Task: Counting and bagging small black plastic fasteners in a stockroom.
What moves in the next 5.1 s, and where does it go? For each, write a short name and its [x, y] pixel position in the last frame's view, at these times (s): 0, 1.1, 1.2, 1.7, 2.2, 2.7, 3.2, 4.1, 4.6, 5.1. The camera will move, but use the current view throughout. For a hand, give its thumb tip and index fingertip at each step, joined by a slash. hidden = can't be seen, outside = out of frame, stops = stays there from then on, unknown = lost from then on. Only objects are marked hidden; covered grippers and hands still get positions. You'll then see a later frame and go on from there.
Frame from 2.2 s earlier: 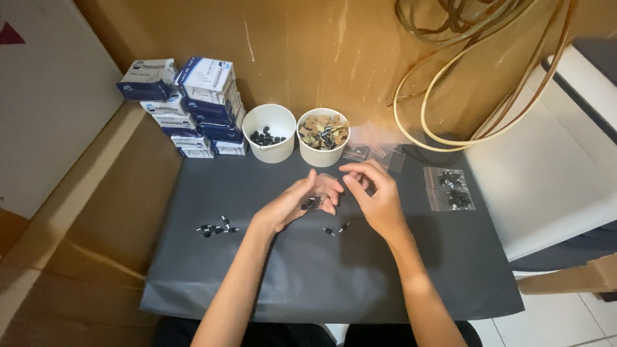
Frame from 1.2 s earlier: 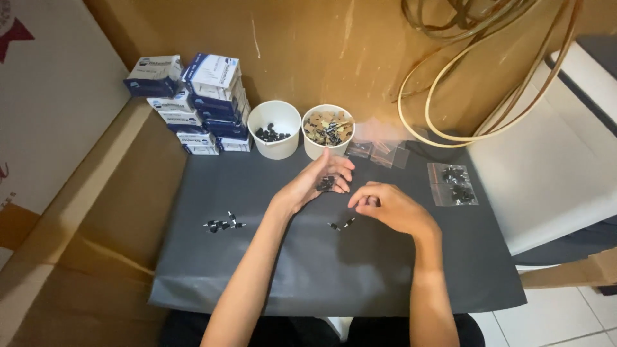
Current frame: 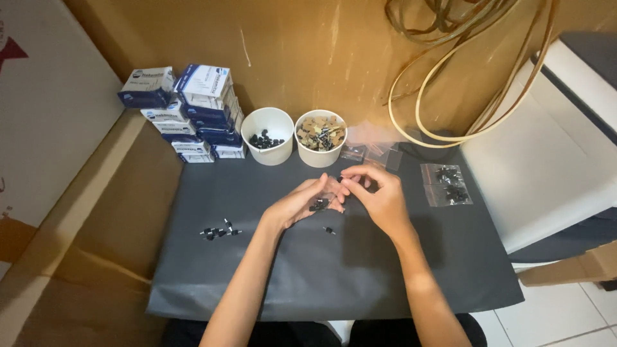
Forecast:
clear zip bag of black fasteners: [322, 200] [312, 190] [312, 191] [320, 200] [321, 200] [324, 194] [336, 185] [332, 185] stops
small black fastener: [330, 230] [331, 213] [338, 197] [341, 179] hidden hidden hidden hidden hidden hidden
left hand: [326, 170]/[343, 189] [297, 155]/[333, 171] [298, 157]/[333, 173] [322, 170]/[342, 197] [319, 169]/[342, 196] [315, 165]/[343, 168] [333, 179]/[332, 177] [327, 173]/[330, 181] [328, 175]/[332, 181] [331, 176]/[330, 180]
right hand: [343, 182]/[342, 174] [332, 218]/[331, 212] [340, 200]/[340, 194] [340, 184]/[346, 175] [343, 180]/[338, 178] [330, 194]/[329, 182] [343, 183]/[341, 177] [347, 172]/[340, 174] [340, 176]/[337, 174] [335, 180]/[334, 177]

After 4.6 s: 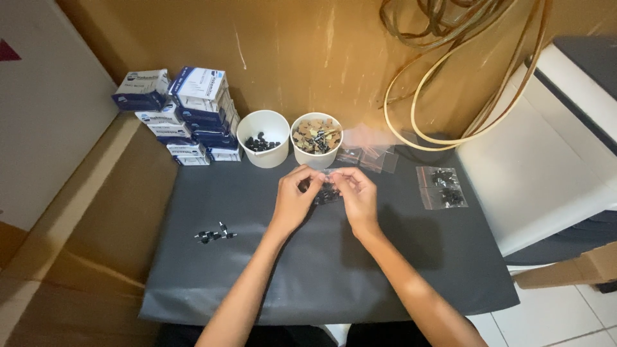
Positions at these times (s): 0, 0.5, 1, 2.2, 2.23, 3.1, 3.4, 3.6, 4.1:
clear zip bag of black fasteners: [327, 188] [328, 190] [322, 185] [446, 213] [446, 215] [445, 215] [442, 216] [450, 217] [450, 217]
left hand: [323, 176]/[327, 183] [326, 177]/[325, 181] [314, 170]/[314, 176] [441, 210]/[424, 219] [441, 211]/[424, 220] [441, 217]/[438, 198] [432, 204]/[429, 200] [397, 198]/[396, 200] [225, 223]/[219, 213]
right hand: [335, 177]/[332, 175] [330, 181]/[330, 178] [315, 191]/[315, 185] [457, 214]/[474, 204] [457, 214]/[475, 203] [458, 215]/[467, 208] [444, 212]/[451, 203] [399, 203]/[400, 193] [247, 240]/[236, 212]

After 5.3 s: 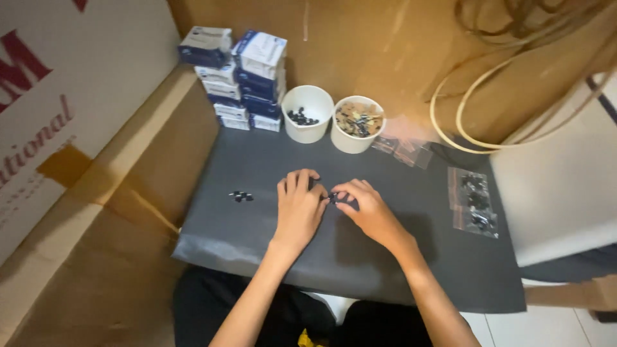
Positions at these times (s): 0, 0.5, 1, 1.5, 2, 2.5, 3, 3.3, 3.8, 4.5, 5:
small bunch of black fasteners: [332, 197] [358, 206] [352, 205] [345, 203] [345, 203] hidden hidden hidden hidden hidden hidden
small bunch of black fasteners: [245, 197] [245, 197] [245, 197] [245, 197] [262, 198] [328, 206] [351, 207] [350, 208] [345, 207] [336, 205] hidden
pair of black fasteners: [236, 196] [236, 196] [236, 196] [236, 196] [236, 196] [236, 196] [236, 196] [236, 196] [236, 196] [218, 196] [288, 188]
left hand: [325, 203]/[322, 200] [350, 210]/[347, 210] [334, 207]/[333, 207] [230, 206]/[223, 185] [257, 205]/[254, 198] [329, 211]/[325, 210] [346, 209]/[344, 207] [342, 212]/[344, 206] [308, 207]/[307, 187] [217, 197]/[220, 194] [290, 190]/[289, 189]
right hand: [339, 206]/[333, 193] [364, 212]/[359, 201] [346, 206]/[343, 197] [247, 205]/[240, 191] [263, 198]/[260, 197] [332, 205]/[333, 206] [361, 209]/[360, 205] [359, 208]/[359, 203] [320, 205]/[322, 204] [234, 203]/[234, 196] [299, 195]/[301, 191]

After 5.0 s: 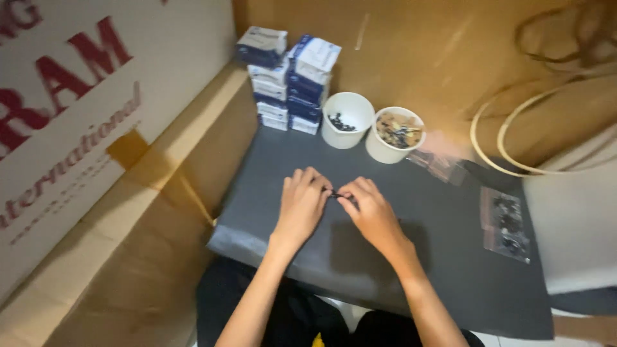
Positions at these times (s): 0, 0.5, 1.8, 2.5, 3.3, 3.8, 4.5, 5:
white paper cup of black fasteners: [347, 120] [347, 120] [340, 122] [320, 149] [289, 140] [287, 139] [286, 140] [293, 138]
pair of black fasteners: [334, 194] [401, 216] hidden hidden hidden hidden hidden hidden
heap of black fasteners: hidden hidden hidden hidden [292, 150] [290, 155] [286, 186] [288, 193]
left hand: [329, 195]/[329, 194] [391, 208]/[387, 207] [325, 127]/[321, 140] [293, 151]/[291, 135] [260, 148]/[264, 129] [257, 148]/[260, 129] [256, 145]/[258, 128] [266, 136]/[270, 124]
right hand: [338, 201]/[341, 197] [403, 217]/[402, 214] [356, 134]/[344, 151] [343, 158]/[349, 174] [312, 165]/[337, 152] [307, 170]/[318, 145] [304, 169]/[317, 144] [317, 148]/[322, 128]

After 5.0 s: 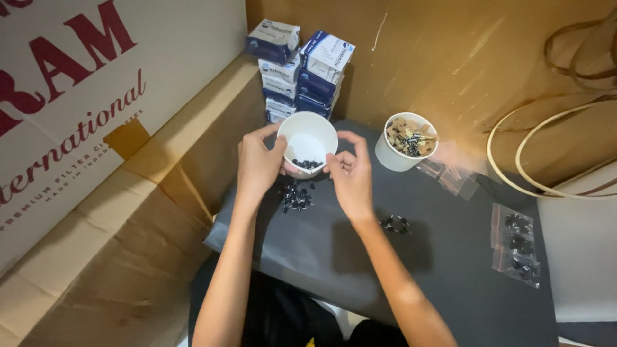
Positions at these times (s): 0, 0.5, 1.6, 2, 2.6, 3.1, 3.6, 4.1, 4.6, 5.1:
white paper cup of black fasteners: [308, 144] [335, 144] [359, 130] stops
left hand: [281, 140]/[285, 128] [317, 138]/[314, 128] [305, 184]/[311, 181] [307, 209]/[307, 202] [309, 208]/[307, 207] [345, 215]/[345, 217] [383, 223]/[381, 223] [387, 226]/[386, 226] [386, 226]/[387, 225] [311, 193]/[311, 194]
right hand: [331, 156]/[338, 136] [359, 158]/[352, 159] [322, 198]/[313, 184] [322, 199]/[319, 193] [324, 200]/[324, 198] [367, 207]/[366, 202] [417, 221]/[411, 217] [418, 225]/[412, 215] [417, 220]/[412, 213] [348, 211]/[343, 205]

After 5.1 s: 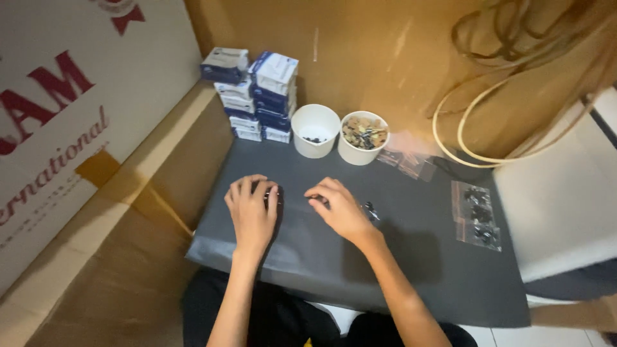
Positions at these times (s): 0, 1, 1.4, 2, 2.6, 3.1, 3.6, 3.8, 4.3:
few black fasteners: hidden [267, 199] [275, 198] [349, 204] [366, 210] hidden hidden hidden hidden
left hand: [274, 189]/[275, 190] [259, 202]/[264, 194] [268, 200]/[267, 199] [341, 208]/[338, 208] [359, 202]/[356, 203] [402, 175]/[397, 163] [398, 177]/[393, 164] [398, 178]/[394, 167] [400, 176]/[399, 166]
right hand: [312, 201]/[307, 196] [271, 205]/[268, 198] [276, 203]/[277, 199] [352, 206]/[357, 204] [371, 198]/[373, 197] [416, 161]/[417, 156] [416, 176]/[416, 165] [409, 180]/[415, 171] [415, 174]/[415, 174]

